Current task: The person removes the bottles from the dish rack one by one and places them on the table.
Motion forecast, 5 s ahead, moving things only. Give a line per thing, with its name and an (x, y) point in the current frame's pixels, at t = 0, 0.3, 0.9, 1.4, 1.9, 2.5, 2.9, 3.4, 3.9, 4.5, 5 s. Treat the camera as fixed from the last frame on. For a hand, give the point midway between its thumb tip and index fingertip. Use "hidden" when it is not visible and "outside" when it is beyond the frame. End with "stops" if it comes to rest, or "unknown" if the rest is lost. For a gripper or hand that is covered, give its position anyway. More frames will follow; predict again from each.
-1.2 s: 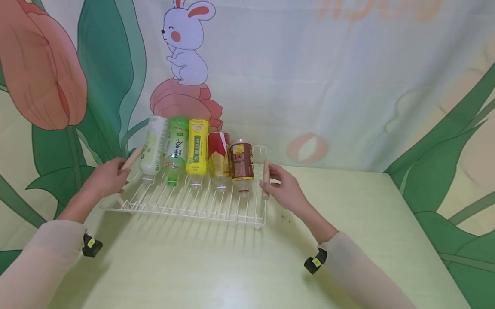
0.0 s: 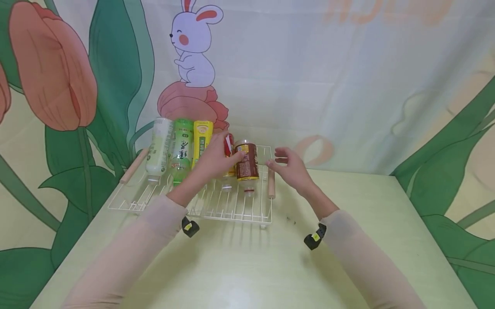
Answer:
brown-labeled bottle: (247, 165) (247, 165) (255, 166) (257, 169) (261, 162) (268, 163) (269, 174) (271, 174) (268, 174) (270, 173) (273, 174)
left hand: (237, 142) (246, 146) (254, 155) (257, 165) (260, 164) (266, 164) (268, 172) stops
right hand: (269, 156) (271, 163) (269, 169) (270, 169) (277, 164) (277, 159) (271, 173) (275, 174) stops

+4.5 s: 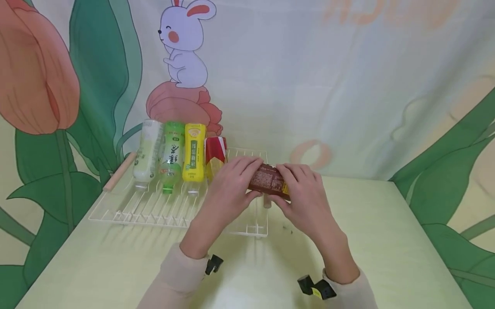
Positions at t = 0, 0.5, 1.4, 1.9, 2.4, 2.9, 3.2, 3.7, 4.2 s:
brown-labeled bottle: (266, 179) (268, 183) (269, 182) (281, 179) (304, 166) (355, 161) (381, 159) (401, 170) (403, 180)
left hand: (261, 175) (262, 176) (263, 178) (269, 175) (232, 151) (217, 144) (212, 142) (214, 154) (219, 160)
right hand: (271, 180) (272, 183) (273, 182) (287, 179) (308, 167) (350, 164) (370, 161) (384, 171) (388, 181)

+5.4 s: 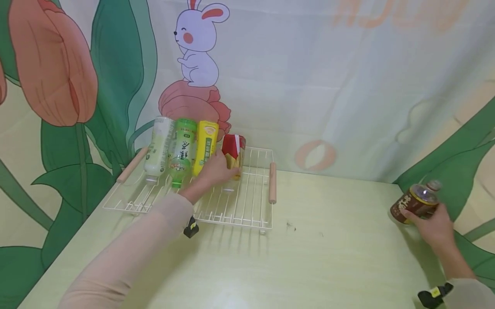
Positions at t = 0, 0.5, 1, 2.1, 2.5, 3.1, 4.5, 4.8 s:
red and gold labeled bottle: (232, 158) (236, 158) (239, 154) (272, 166) (272, 178) (274, 179) (349, 161) (362, 165)
left hand: (234, 163) (235, 162) (238, 159) (261, 169) (266, 175) (269, 177) (215, 149) (212, 154)
right hand: (405, 203) (399, 209) (393, 212) (294, 170) (277, 177) (278, 179) (343, 168) (355, 170)

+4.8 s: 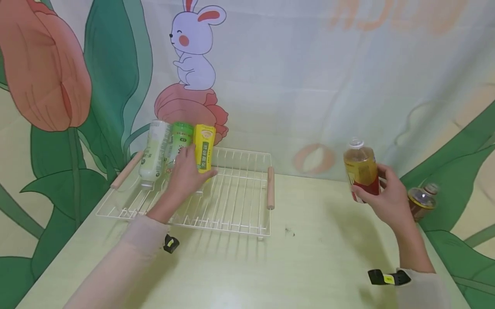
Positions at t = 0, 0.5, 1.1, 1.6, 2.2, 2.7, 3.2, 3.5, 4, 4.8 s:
red and gold labeled bottle: (362, 171) (374, 183) (380, 197) (385, 199) (385, 202) (384, 204) (399, 202) stops
yellow bottle: (203, 154) (203, 154) (203, 154) (204, 154) (211, 155) (210, 155) (225, 147) (248, 152) (262, 160) (274, 177)
left hand: (209, 157) (208, 160) (207, 161) (207, 162) (209, 166) (209, 168) (224, 161) (238, 162) (246, 168) (260, 175)
right hand: (355, 174) (364, 183) (370, 196) (371, 199) (372, 201) (376, 206) (376, 191) (338, 175) (292, 169) (280, 173)

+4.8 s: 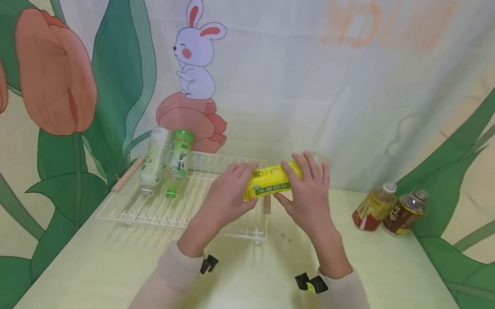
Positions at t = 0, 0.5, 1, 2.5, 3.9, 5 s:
yellow bottle: (270, 180) (273, 187) (271, 188) (325, 171) (347, 194) (353, 200)
left hand: (257, 180) (262, 184) (262, 186) (246, 165) (187, 164) (186, 165)
right hand: (277, 178) (277, 184) (274, 188) (311, 177) (339, 194) (345, 202)

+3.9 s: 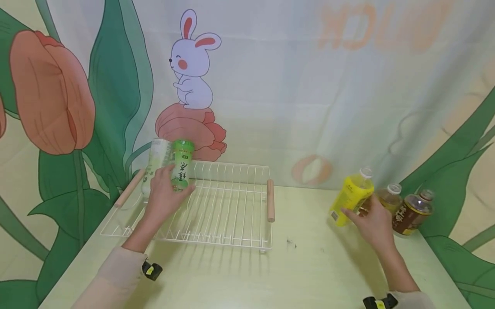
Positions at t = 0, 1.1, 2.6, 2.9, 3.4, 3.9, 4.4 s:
yellow bottle: (351, 198) (358, 204) (366, 199) stops
green tea bottle: (182, 169) (182, 169) (182, 169) (182, 170) (201, 162) (255, 167) (269, 195)
left hand: (188, 173) (187, 174) (186, 179) (186, 179) (199, 176) (236, 180) (253, 193)
right hand: (342, 196) (350, 204) (335, 206) (325, 204) (318, 196) (304, 185) (280, 191)

